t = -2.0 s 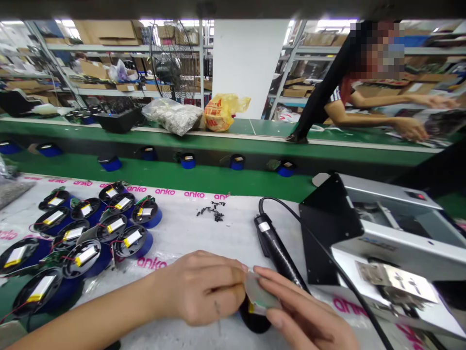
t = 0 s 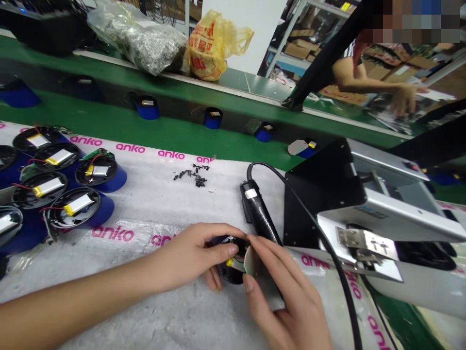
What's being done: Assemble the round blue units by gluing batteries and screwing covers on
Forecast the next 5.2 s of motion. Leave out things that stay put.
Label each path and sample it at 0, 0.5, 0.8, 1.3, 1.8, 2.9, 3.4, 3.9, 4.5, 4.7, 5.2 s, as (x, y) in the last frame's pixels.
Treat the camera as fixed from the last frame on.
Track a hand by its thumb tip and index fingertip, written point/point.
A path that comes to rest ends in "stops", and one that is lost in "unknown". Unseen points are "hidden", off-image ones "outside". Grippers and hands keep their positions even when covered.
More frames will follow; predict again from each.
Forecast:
round blue unit with battery: (232, 259) (224, 252) (223, 255) (224, 257) (227, 257) hidden hidden (227, 257) (232, 260) (231, 259) (227, 255)
round grey circuit board: (251, 262) (234, 264) (229, 258) (229, 257) (233, 255) hidden hidden (238, 258) (237, 259) (237, 259) (231, 253)
round black cover: hidden hidden hidden hidden hidden hidden outside hidden (297, 273) (259, 251) (250, 265)
left hand: (242, 250)/(251, 242) (233, 272)/(249, 244) (235, 285)/(252, 243) (236, 269)/(242, 234) (240, 249)/(242, 237) unknown
right hand: (252, 273)/(248, 239) (246, 274)/(227, 253) (246, 272)/(220, 257) (241, 267)/(227, 251) (242, 264)/(230, 251) outside outside unknown

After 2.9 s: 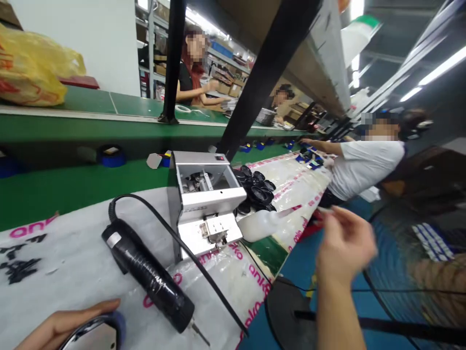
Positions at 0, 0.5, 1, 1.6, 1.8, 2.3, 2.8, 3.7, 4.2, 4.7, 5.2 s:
round black cover: hidden (267, 194) (241, 325) (144, 327) (129, 315) outside outside outside outside outside outside
right hand: (310, 221)/(321, 203) (270, 195)/(271, 179) outside/(247, 301) (138, 338)/(106, 317) (154, 314)/(105, 286) outside/(90, 326) outside/(114, 341) outside outside outside outside

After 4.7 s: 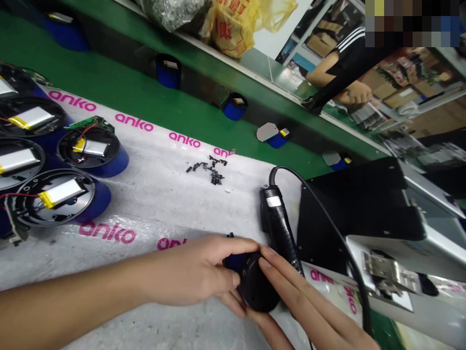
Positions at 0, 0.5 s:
left hand: (248, 281)/(281, 271) (266, 309)/(283, 276)

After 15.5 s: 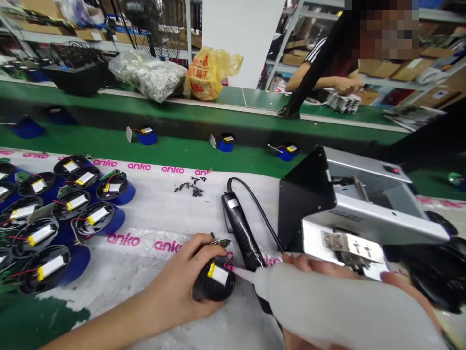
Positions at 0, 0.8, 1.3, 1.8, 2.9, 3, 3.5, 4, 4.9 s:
round blue unit with battery: (216, 278) (216, 279) (209, 271) (214, 275) (220, 272) (220, 272) (220, 272) (220, 272) (226, 270)
round grey circuit board: (221, 243) (219, 243) (213, 234) (214, 252) (232, 258) (237, 252) (218, 260) (217, 262) (242, 277)
small black plastic part: hidden hidden hidden hidden (190, 189) (188, 194) (210, 236) (209, 240) hidden
left hand: (214, 298)/(228, 255) (213, 302)/(226, 254) (213, 301)/(215, 242) (206, 255)/(219, 239) (191, 196)/(195, 199) (192, 203)/(192, 205) (210, 237)/(209, 238) (210, 238)/(210, 239) (227, 300)/(237, 250)

